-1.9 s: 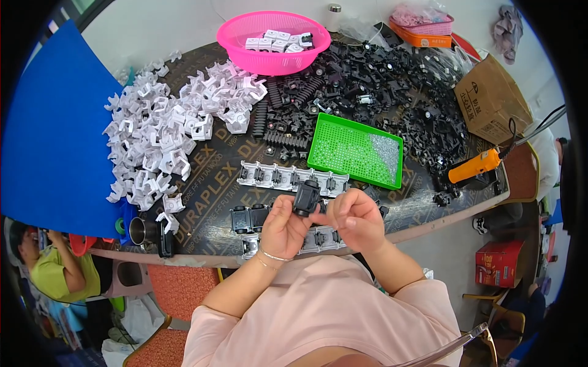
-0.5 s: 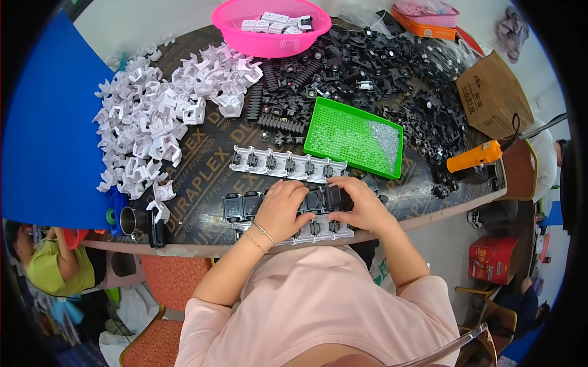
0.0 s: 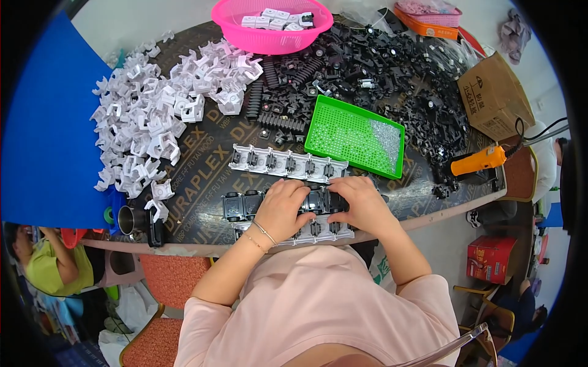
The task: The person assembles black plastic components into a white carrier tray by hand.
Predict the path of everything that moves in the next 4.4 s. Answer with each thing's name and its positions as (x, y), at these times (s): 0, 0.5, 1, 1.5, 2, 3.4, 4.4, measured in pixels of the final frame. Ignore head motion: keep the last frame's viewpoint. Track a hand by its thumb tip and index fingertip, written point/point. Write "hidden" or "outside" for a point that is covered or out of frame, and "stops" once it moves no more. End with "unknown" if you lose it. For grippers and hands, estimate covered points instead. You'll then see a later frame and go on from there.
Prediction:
black wheeled chassis piece: (371, 182) (370, 185) (367, 185) (325, 207) (313, 206) (236, 236) (240, 232)
left hand: (311, 216)/(307, 192) (306, 219)/(302, 192) (296, 216)/(295, 187) (328, 229)/(326, 182) (319, 227)/(316, 183) (233, 232)/(228, 217) (234, 226)/(228, 222)
right hand: (333, 222)/(333, 191) (367, 198)/(372, 178) (366, 198)/(376, 176) (330, 227)/(338, 198) (335, 232)/(344, 215) (278, 239)/(275, 229) (317, 238)/(314, 229)

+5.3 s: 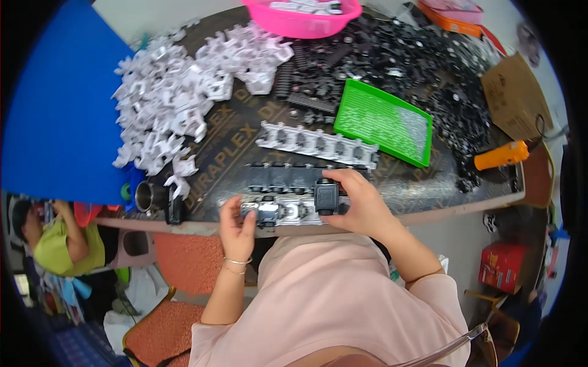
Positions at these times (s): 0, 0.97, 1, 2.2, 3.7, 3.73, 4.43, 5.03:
black wheeled chassis piece: (326, 196) (289, 224) (290, 223) (281, 200) (288, 214) stops
left hand: (253, 212)/(240, 198) (273, 240)/(283, 226) (273, 239)/(284, 224) (276, 201)/(268, 196) (276, 212)/(264, 208) (275, 212)/(264, 207) (241, 209)/(232, 207) (229, 211)/(221, 211)
right hand: (328, 216)/(326, 173) (305, 244)/(270, 213) (305, 242)/(270, 212) (305, 225)/(273, 182) (297, 228)/(284, 206) (298, 228)/(284, 205) (355, 162)/(360, 138) (409, 82)/(408, 64)

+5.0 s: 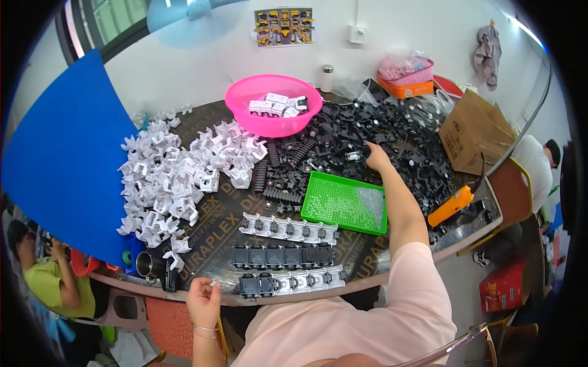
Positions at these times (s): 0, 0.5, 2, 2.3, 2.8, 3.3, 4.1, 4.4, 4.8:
black wheeled chassis piece: hidden hidden (313, 205) (279, 257) (274, 274) (266, 268) (278, 279) (290, 279) (285, 283)
left hand: (217, 284)/(210, 284) (226, 281)/(219, 280) (247, 285)/(240, 282) (267, 268)/(261, 250) (266, 283)/(266, 279) (257, 273)/(253, 265) (266, 288)/(265, 283) (264, 293)/(255, 279) (272, 299)/(265, 284)
right hand: (369, 158)/(367, 141) (335, 151)/(342, 129) (312, 218)/(306, 201) (283, 272)/(281, 234) (282, 296)/(272, 247) (280, 286)/(273, 255) (292, 290)/(278, 261) (301, 293)/(293, 264) (295, 297)/(288, 270)

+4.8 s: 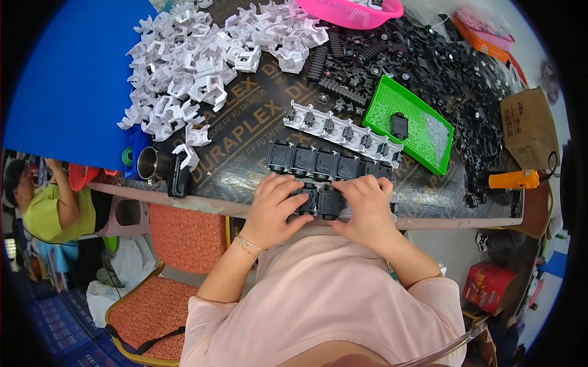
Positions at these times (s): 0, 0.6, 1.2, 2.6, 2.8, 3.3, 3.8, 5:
black wheeled chassis piece: (399, 126) (399, 126) (399, 126) (411, 115) (414, 128) (381, 164) (342, 203) (342, 203)
left hand: (309, 219)/(305, 199) (311, 219)/(308, 201) (315, 222)/(315, 202) (326, 202)/(324, 172) (326, 201)/(324, 170) (285, 199)/(288, 173) (302, 205)/(301, 189) (221, 191)/(211, 177)
right hand: (336, 221)/(338, 186) (336, 225)/(339, 185) (362, 195)/(340, 185) (403, 117)/(413, 105) (407, 130)/(417, 110) (350, 216)/(329, 210) (345, 224)/(347, 187) (341, 225)/(348, 193)

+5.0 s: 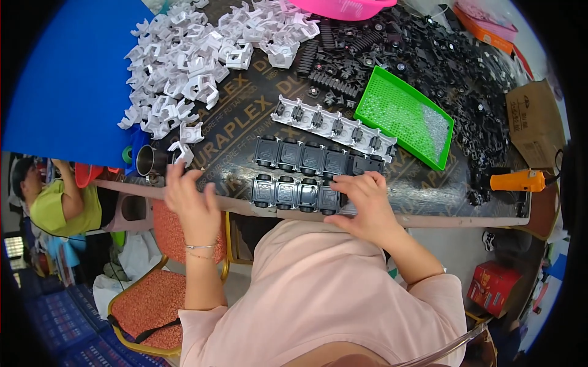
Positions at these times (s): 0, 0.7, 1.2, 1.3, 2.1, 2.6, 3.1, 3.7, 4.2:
left hand: (211, 186)/(201, 173) (246, 192)/(233, 178) (244, 193)/(230, 180) (245, 193)/(231, 180) (249, 194)/(236, 181) (242, 198)/(228, 187) unknown
right hand: (331, 220)/(337, 188) (333, 220)/(335, 195) (336, 221)/(333, 196) (336, 222)/(333, 197) (328, 205)/(324, 189) (312, 191)/(311, 187) (319, 190)/(317, 187) (404, 186)/(402, 192) (486, 269)/(494, 266)

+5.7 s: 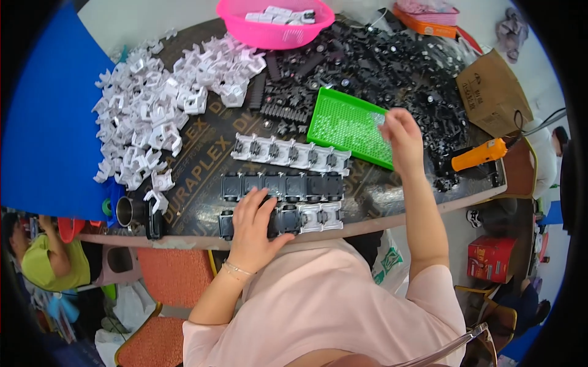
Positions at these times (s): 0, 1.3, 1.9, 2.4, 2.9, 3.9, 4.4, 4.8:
black wheeled chassis piece: hidden (310, 179) (314, 219) (311, 220) (311, 220) hidden hidden hidden
left hand: (290, 237)/(275, 200) (303, 179)/(292, 171) (292, 236)/(290, 211) (293, 237)/(289, 213) (294, 236)/(289, 213) (288, 238)/(280, 210) (289, 237)/(280, 213) (291, 234)/(282, 210)
right hand: (385, 115)/(382, 115) (311, 201)/(313, 153) (321, 236)/(315, 203) (329, 234)/(324, 207) (343, 200)/(322, 209) (393, 113)/(387, 113) (369, 89)/(373, 84) (377, 99)/(380, 93)

